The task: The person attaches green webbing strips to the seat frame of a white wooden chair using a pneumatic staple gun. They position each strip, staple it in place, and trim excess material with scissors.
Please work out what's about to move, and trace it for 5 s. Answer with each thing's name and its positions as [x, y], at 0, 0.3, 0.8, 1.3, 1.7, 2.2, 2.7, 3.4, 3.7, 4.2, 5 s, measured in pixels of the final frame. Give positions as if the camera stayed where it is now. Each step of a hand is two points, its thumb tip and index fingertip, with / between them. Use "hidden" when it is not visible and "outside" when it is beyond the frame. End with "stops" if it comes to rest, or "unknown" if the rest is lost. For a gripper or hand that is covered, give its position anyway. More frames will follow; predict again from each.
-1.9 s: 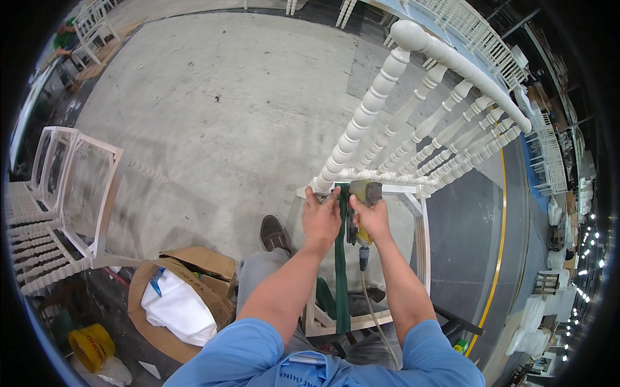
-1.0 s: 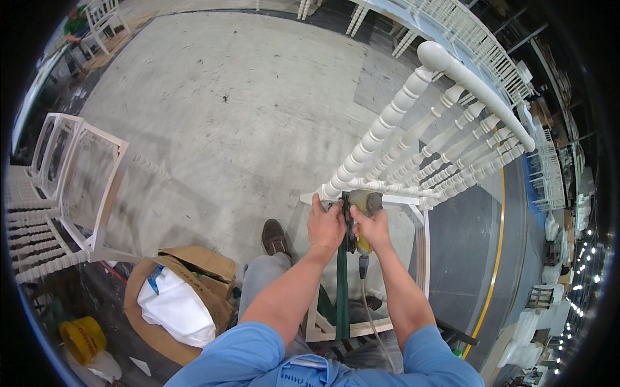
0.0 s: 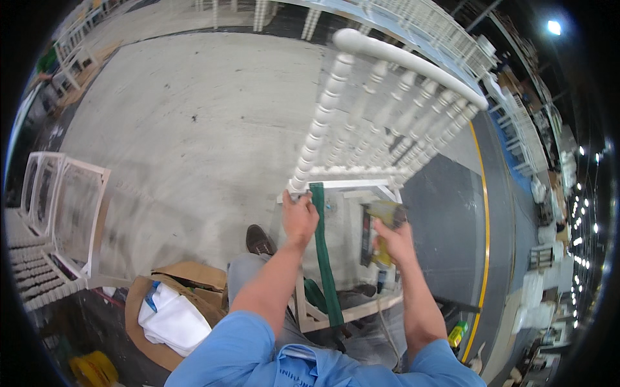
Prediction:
yellow pneumatic staple gun: [381, 232] [473, 342] [422, 359] stops
white wooden chair frame: [354, 179] [367, 184] [367, 175] [367, 175] [367, 175] [367, 175] [367, 175] [367, 175] [367, 175] [367, 175] [345, 158]
green webbing strip: [324, 253] [321, 258] [319, 251] [321, 261] [321, 256] [328, 237] [323, 224] [320, 218] [322, 221] [303, 221] [284, 229]
left hand: [309, 205]/[309, 195] [307, 194]/[303, 183] [322, 262]/[326, 266] [329, 314]/[334, 320] [329, 313]/[335, 316] [334, 281]/[342, 284] [330, 297]/[334, 300] [324, 279]/[330, 283] [325, 278]/[333, 280] [296, 297]/[300, 303] [308, 276]/[307, 275]
right hand: [376, 221]/[375, 222] [482, 329]/[478, 329] [436, 348]/[428, 348] [439, 350]/[446, 350] [441, 326]/[448, 321] [386, 304]/[382, 299] [320, 290]/[319, 292] [329, 285]/[327, 287] [332, 278]/[332, 283] [316, 269]/[312, 273] [306, 251]/[300, 256]

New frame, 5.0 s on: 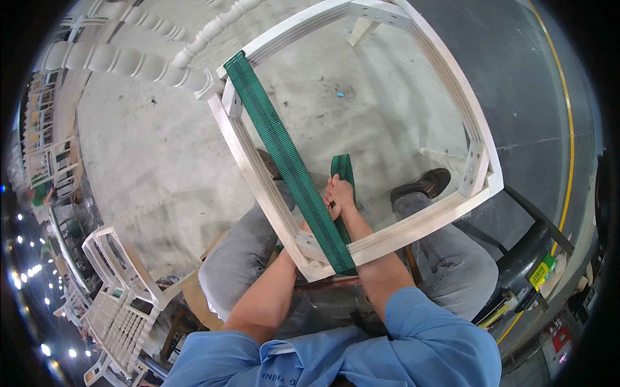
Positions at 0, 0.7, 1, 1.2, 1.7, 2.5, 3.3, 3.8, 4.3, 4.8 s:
yellow pneumatic staple gun: [499, 310] [499, 310] [499, 310] [499, 310] [524, 323] [383, 293] [386, 337] [449, 384] [400, 366] [358, 325]
white wooden chair frame: [286, 34] [298, 27] [299, 15] stops
green webbing strip: [287, 160] [299, 155] [292, 152] [292, 149] [316, 125] [337, 116] [332, 121] [313, 130] [299, 191] [297, 157]
left hand: [335, 213]/[336, 210] [337, 210]/[337, 204] [332, 192]/[332, 186] [336, 195]/[339, 192] [348, 200]/[347, 195] [362, 193]/[362, 182] [348, 179]/[360, 180] [373, 221]/[361, 203] [354, 267]/[359, 265] [332, 212]/[348, 211]
right hand: [332, 170]/[326, 180] [344, 190]/[337, 200] [461, 299]/[463, 288] [499, 311]/[503, 315] [517, 312]/[532, 299] [373, 277]/[386, 263] [390, 303]/[401, 289] [452, 341]/[464, 317] [402, 312]/[411, 297] [370, 273]/[384, 259]

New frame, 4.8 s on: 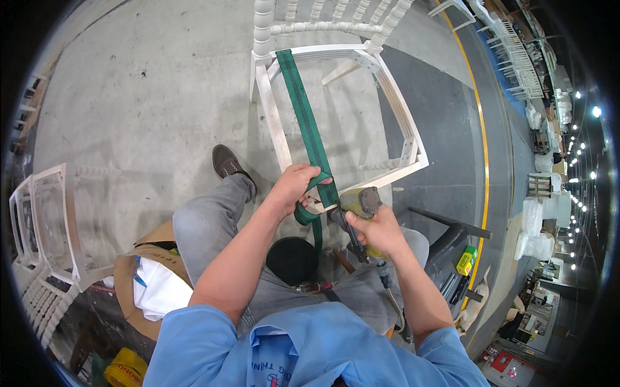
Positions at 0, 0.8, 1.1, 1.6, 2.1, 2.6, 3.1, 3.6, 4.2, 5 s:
yellow pneumatic staple gun: [360, 219] [416, 237] [466, 293] [432, 292] [437, 286] stops
red and white scissors: [426, 323] [426, 323] [426, 323] [426, 323] [421, 329] [366, 254] [335, 232] [445, 295] [429, 318] [429, 318]
green webbing strip: [307, 126] [302, 125] [272, 116] [257, 105] [257, 132] [269, 134] [270, 133] [235, 159] stops
green webbing strip: hidden hidden hidden hidden hidden hidden hidden [375, 230] [329, 225] [376, 210]
left hand: [317, 170]/[325, 176] [321, 172]/[326, 179] [326, 207]/[328, 212] [303, 186]/[315, 181] [282, 226]/[292, 223] [285, 221]/[292, 224] [289, 231]/[297, 230] [374, 244]/[377, 224] [315, 240]/[314, 229] [382, 189]/[383, 183]
right hand: [345, 214]/[350, 212] [404, 228]/[404, 228] [468, 273]/[463, 273] [431, 290]/[425, 294] [418, 324]/[424, 318] [361, 259]/[364, 234] [334, 233]/[325, 220] [443, 286]/[451, 290] [441, 280]/[449, 277] [360, 261]/[357, 257]

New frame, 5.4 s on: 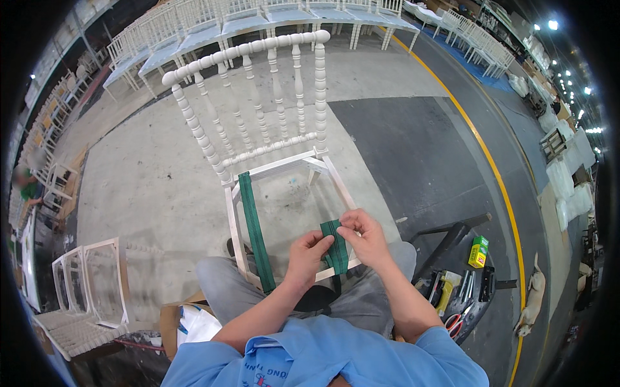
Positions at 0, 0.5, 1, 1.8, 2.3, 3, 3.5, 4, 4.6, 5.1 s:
yellow pneumatic staple gun: [444, 290] [444, 290] [444, 290] [444, 290] [444, 290] [441, 297] [448, 239] [325, 161] [321, 162] [318, 163]
green webbing strip: [335, 247] [332, 244] [327, 218] [332, 222] [330, 216] [324, 222] [330, 217] stops
left hand: [329, 237]/[331, 234] [326, 232]/[325, 228] [308, 179]/[305, 180] [302, 159]/[299, 161] [308, 172]/[304, 157] [305, 172]/[302, 159] [309, 176]/[305, 160] unknown
right hand: [342, 232]/[341, 220] [338, 225]/[337, 219] [326, 222]/[327, 207] [312, 171]/[308, 160] [311, 167]/[308, 157] [441, 295]/[446, 297] [437, 240]/[443, 226] [316, 154]/[320, 157] [313, 157]/[318, 161] [311, 158]/[314, 162]

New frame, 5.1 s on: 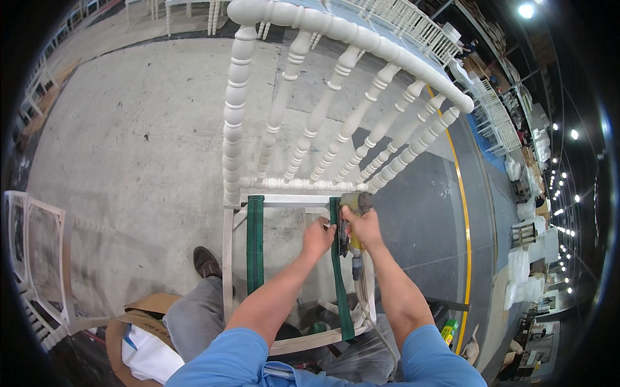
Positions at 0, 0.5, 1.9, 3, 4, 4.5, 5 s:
yellow pneumatic staple gun: [354, 220] [350, 220] [457, 353] [417, 358] stops
green webbing strip: [339, 271] [340, 271] [337, 267] [327, 254] [325, 232] [324, 233] [311, 230]
left hand: [334, 227]/[327, 223] [331, 229]/[327, 230] [335, 306]/[339, 307] [326, 305]/[330, 308] [340, 300]/[317, 292] [338, 300]/[315, 291] [335, 303]/[316, 295]
right hand: [344, 208]/[345, 212] [340, 208]/[340, 214] [463, 342]/[459, 342] [402, 318]/[396, 318] [324, 292]/[321, 296] [334, 289]/[323, 281] [325, 280]/[315, 272]

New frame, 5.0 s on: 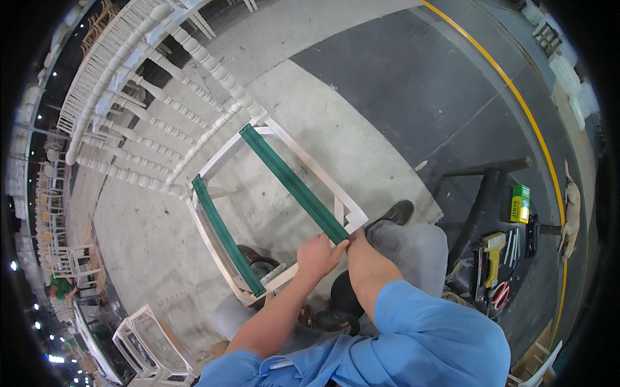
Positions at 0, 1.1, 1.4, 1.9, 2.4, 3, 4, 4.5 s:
yellow pneumatic staple gun: [490, 257] [490, 257] [490, 257] [490, 257] [490, 257] [501, 256] [376, 229] [367, 238]
green webbing strip: [294, 184] [290, 197] [281, 204] [289, 196] [295, 181] [303, 168] [305, 165] [305, 163]
left hand: [347, 242]/[327, 242] [326, 239]/[330, 241] [331, 239]/[334, 240] [320, 212]/[331, 217] [325, 206]/[327, 207] [336, 197]/[339, 198] [340, 196]/[344, 199] [341, 195]/[344, 200]
right hand: [354, 212]/[339, 211] [347, 212]/[330, 211] [343, 214]/[326, 212] [344, 216]/[326, 218] [441, 246]/[440, 241] [494, 260]/[505, 242] [356, 234]/[364, 227] [348, 244]/[357, 236]

